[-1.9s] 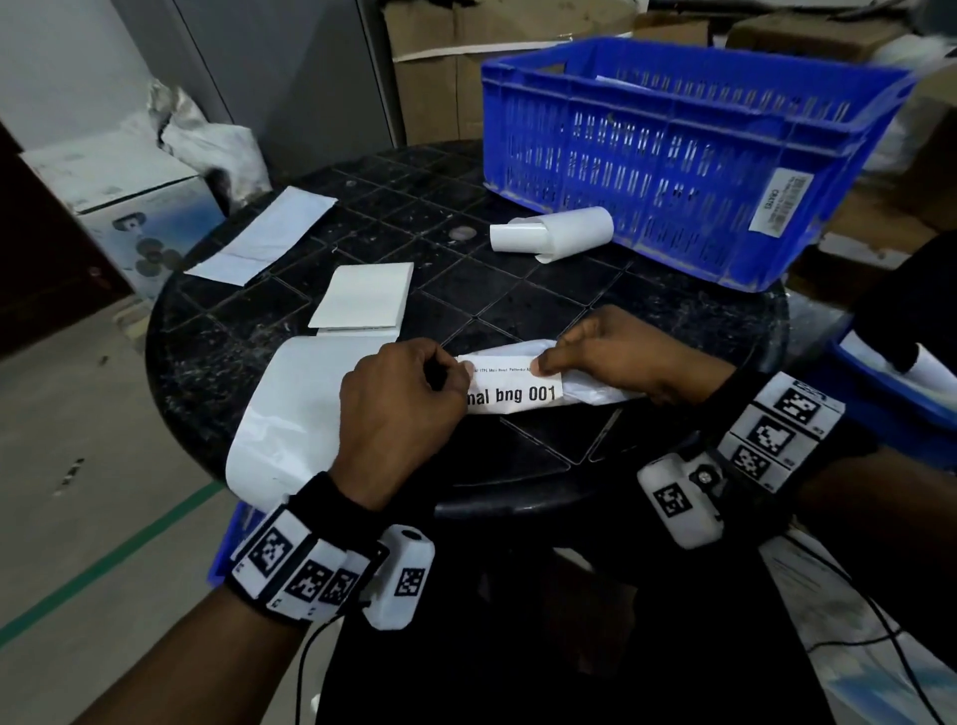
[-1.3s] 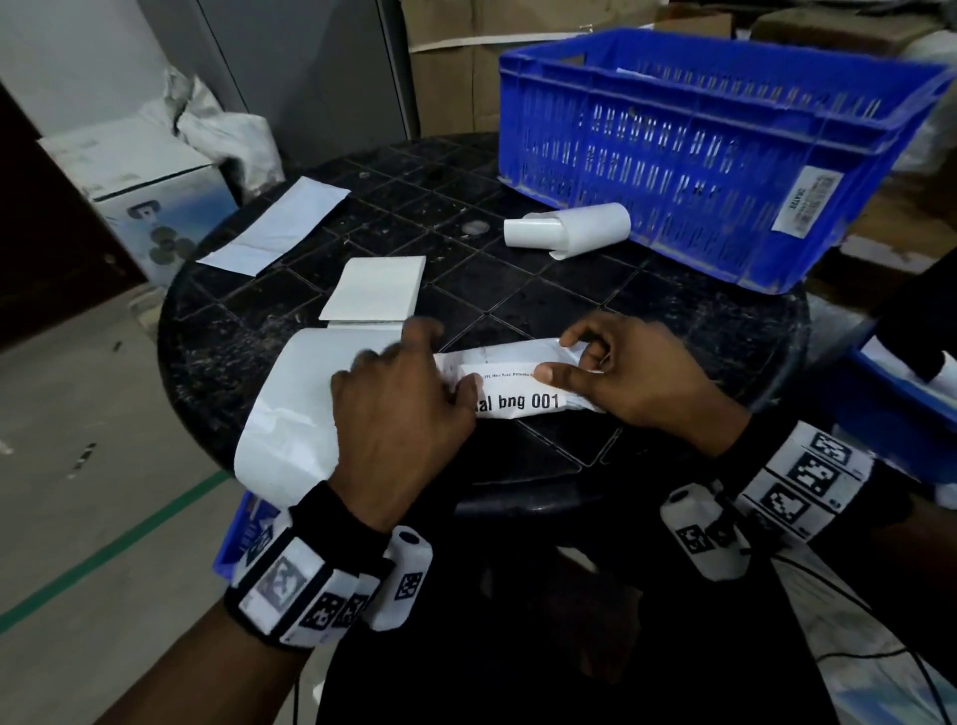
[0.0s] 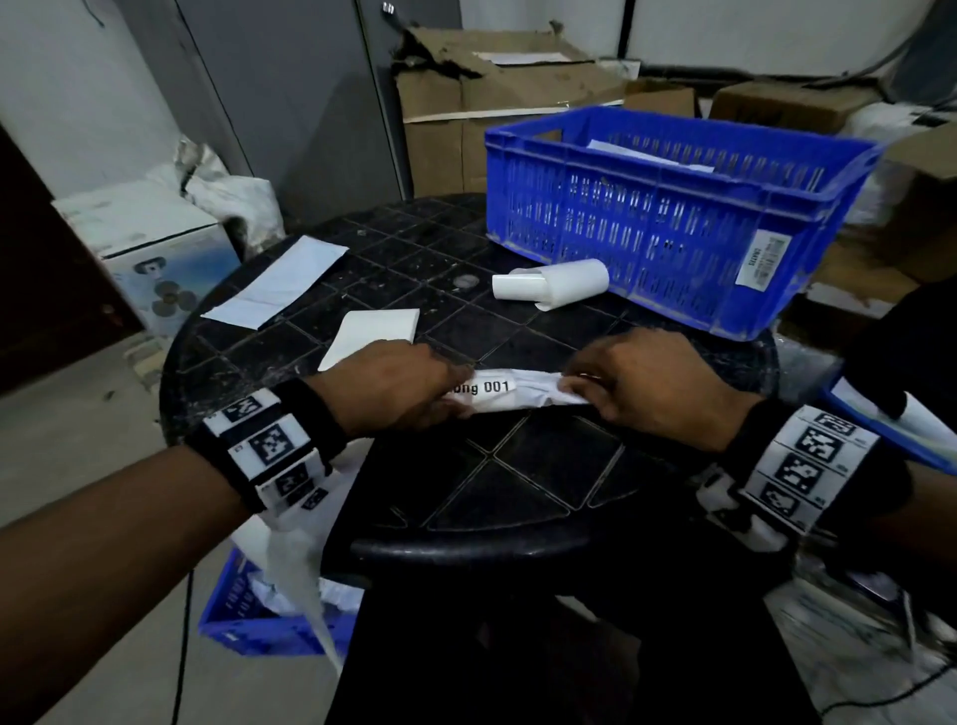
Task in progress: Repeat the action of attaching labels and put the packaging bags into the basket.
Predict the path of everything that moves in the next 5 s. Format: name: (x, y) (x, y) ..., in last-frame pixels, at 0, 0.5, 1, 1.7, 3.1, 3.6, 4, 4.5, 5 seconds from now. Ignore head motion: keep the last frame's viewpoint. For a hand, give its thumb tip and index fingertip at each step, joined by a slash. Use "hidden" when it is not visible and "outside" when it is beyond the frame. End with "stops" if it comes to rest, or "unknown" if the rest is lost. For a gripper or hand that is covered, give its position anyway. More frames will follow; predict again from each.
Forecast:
white packaging bag with label: (511, 390) (506, 409) (524, 425) (606, 431) (557, 334) (553, 243) (664, 26) (603, 158) (637, 155)
left hand: (473, 409)/(472, 377) (493, 408)/(494, 385) (515, 378)/(510, 387) (539, 486)/(531, 418) (533, 283)/(513, 234) (524, 196)/(515, 189) (532, 122)/(520, 133) (512, 153)/(518, 174) (488, 150)/(492, 165)
right hand: (557, 387)/(564, 371) (524, 408)/(501, 378) (532, 396)/(535, 403) (494, 437)/(487, 385) (543, 333)/(546, 286) (567, 231)/(564, 204) (676, 5)/outside (610, 195)/(615, 199) (602, 111)/(614, 116)

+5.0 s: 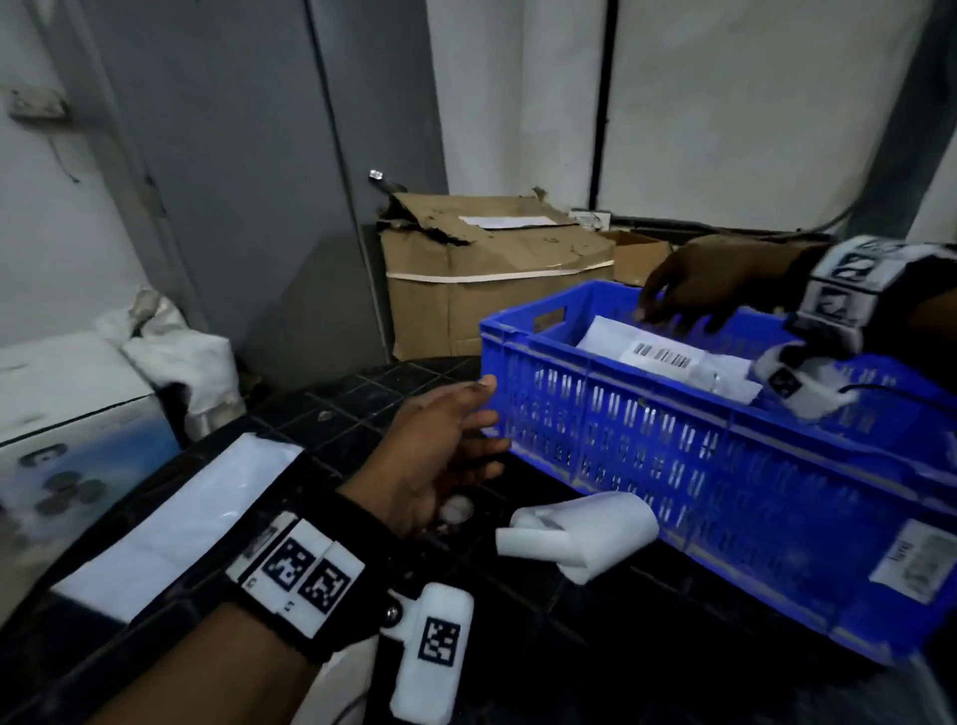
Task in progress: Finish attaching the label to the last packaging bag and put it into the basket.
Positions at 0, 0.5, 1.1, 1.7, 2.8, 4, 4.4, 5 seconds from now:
white packaging bag: (182, 523) (232, 481) (216, 504) (378, 596) outside outside stops
folded strip of labels on backing paper: (336, 685) (336, 685) (336, 685) (336, 685) (336, 685) outside outside outside
left hand: (494, 380)/(498, 392) (231, 561)/(231, 560) (178, 582)/(142, 573) (147, 652)/(143, 680) outside outside outside outside/(283, 714)
right hand: (633, 319)/(645, 321) (464, 466)/(469, 446) (404, 549)/(415, 530) (563, 608)/(530, 502) outside outside outside/(324, 716) (354, 432)/(324, 437)

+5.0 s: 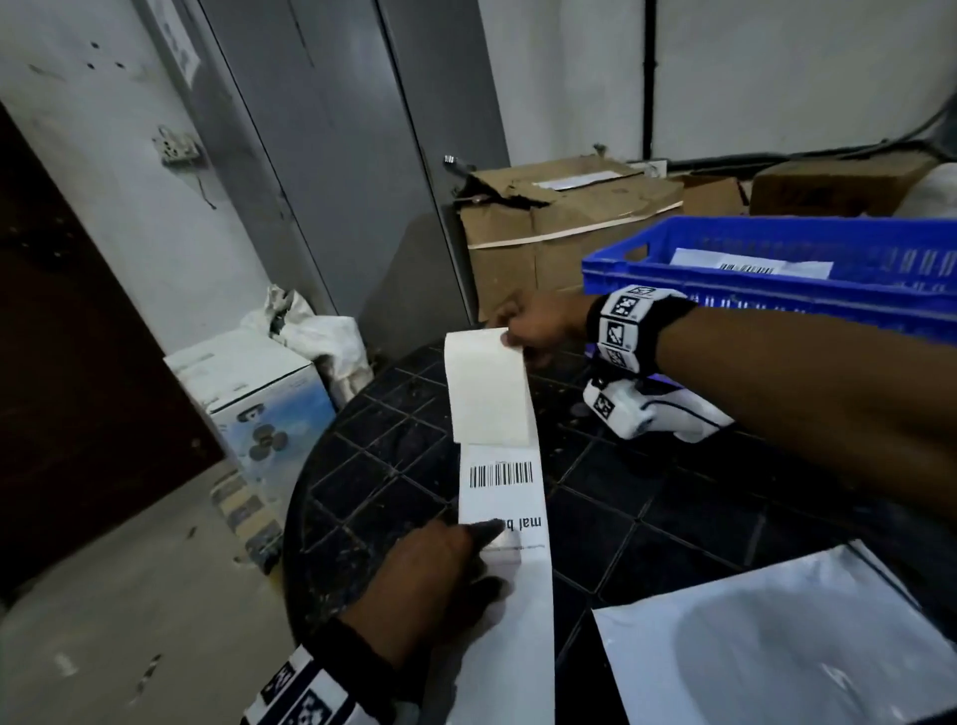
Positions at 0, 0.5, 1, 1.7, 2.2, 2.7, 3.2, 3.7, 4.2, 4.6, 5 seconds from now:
white barcode label: (502, 496) (506, 524) (519, 530) (563, 559) (566, 567) (537, 539) (453, 466) (582, 490) (702, 632) (805, 578) (870, 675)
folded strip of labels on backing paper: (505, 561) (503, 600) (513, 614) (555, 675) (569, 707) (573, 709) (591, 703) (583, 622) stops
left hand: (509, 577)/(509, 512) (499, 597)/(483, 558) (551, 596)/(509, 566) (574, 585)/(554, 572) (559, 596)/(553, 578) (533, 506)/(531, 522) (447, 389)/(432, 405) (566, 414)/(560, 419) (836, 433)/(792, 429) (799, 467)/(782, 438) (728, 517)/(707, 497)
right hand: (513, 341)/(493, 347) (509, 414)/(519, 405) (556, 479)/(562, 476) (580, 577)/(586, 545) (562, 594)/(579, 525) (574, 630)/(583, 525) (588, 676)/(538, 563) (653, 556)/(624, 538) (815, 542)/(702, 581) (866, 630)/(716, 555) (867, 610)/(808, 556)

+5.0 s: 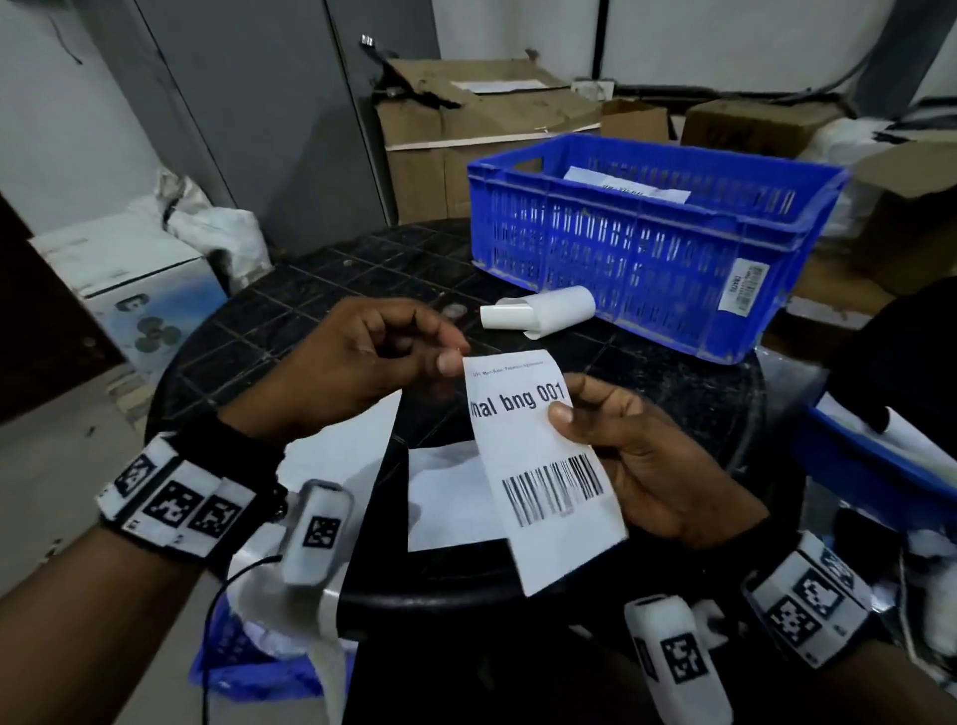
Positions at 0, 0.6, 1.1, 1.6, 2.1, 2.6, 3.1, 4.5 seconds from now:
white packaging bag: (471, 490) (471, 490) (471, 490) (471, 490) (471, 490) (518, 487) (505, 507) (508, 497)
white barcode label: (538, 463) (511, 490) (491, 452) (485, 463) (483, 468) (484, 421) (480, 389) (478, 472)
left hand: (457, 354)/(461, 346) (464, 416)/(463, 414) (465, 386)/(459, 379) (459, 418)/(450, 400) (459, 424)/(448, 405) (456, 376)/(447, 356) (439, 332)/(441, 316) (455, 429)/(438, 403)
right hand: (549, 423)/(527, 391) (523, 463)/(521, 444) (524, 474)/(534, 428) (521, 485)/(533, 430) (520, 490)/(532, 435) (515, 489)/(522, 440) (527, 536)/(505, 460) (518, 523)/(531, 490)

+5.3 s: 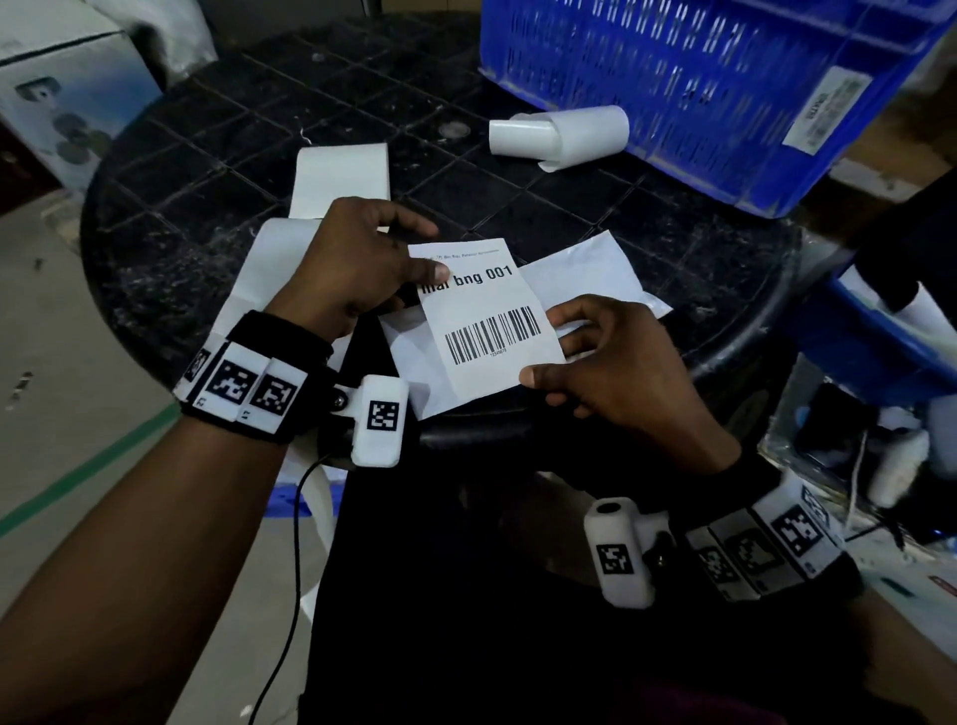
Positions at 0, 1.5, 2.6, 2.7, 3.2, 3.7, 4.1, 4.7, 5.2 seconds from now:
white packaging bag: (535, 311) (538, 287) (538, 287) (538, 287) (538, 287) (538, 287) (543, 306) (541, 302) (555, 307)
white barcode label: (483, 315) (490, 290) (479, 294) (483, 281) (485, 306) (476, 289) (489, 305) (481, 287) (487, 291)
left hand: (452, 275)/(433, 240) (448, 277)/(435, 227) (489, 410)/(497, 322) (467, 404)/(473, 318) (478, 406)/(465, 317) (463, 412)/(465, 319) (489, 412)/(466, 317) (488, 297)/(459, 220) (518, 287)/(493, 184)
right hand: (522, 374)/(542, 329) (546, 331)/(560, 296) (490, 381)/(500, 280) (479, 414)/(477, 303) (508, 418)/(520, 306) (464, 401)/(457, 300) (521, 247)/(510, 220) (563, 227)/(537, 229) (561, 248)/(553, 243)

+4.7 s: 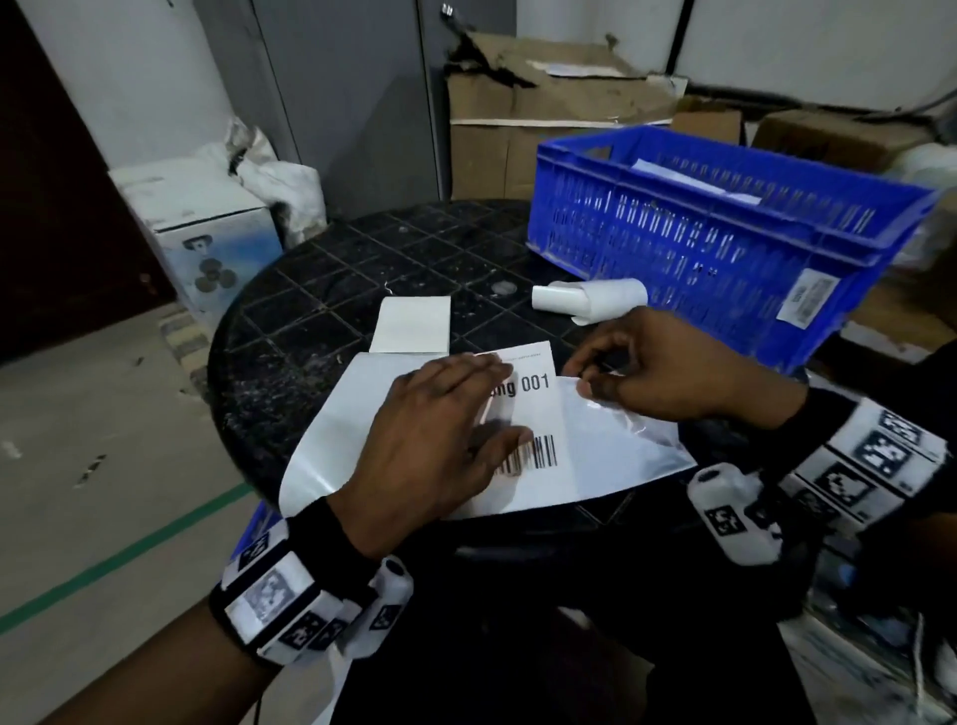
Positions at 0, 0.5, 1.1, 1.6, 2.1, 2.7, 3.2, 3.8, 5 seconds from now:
white packaging bag: (568, 441) (578, 448) (573, 467) (558, 447) (526, 432) (532, 415) (537, 422) (570, 488) (546, 349)
white barcode label: (520, 423) (526, 428) (508, 433) (504, 411) (481, 406) (504, 403) (507, 415) (519, 473) (536, 365)
left hand: (526, 433)/(507, 371) (550, 427)/(534, 349) (511, 407)/(467, 287) (512, 380)/(450, 262) (477, 375)/(410, 267) (512, 393)/(508, 348) (522, 384)/(505, 380) (526, 422)/(506, 435) (487, 384)/(502, 380)
right hand: (587, 381)/(566, 381) (585, 400)/(578, 397) (560, 423)/(574, 417) (557, 375)/(573, 383) (545, 374)/(546, 291) (537, 377)/(545, 250) (545, 384)/(545, 304) (572, 409)/(559, 388) (600, 366)/(577, 360)

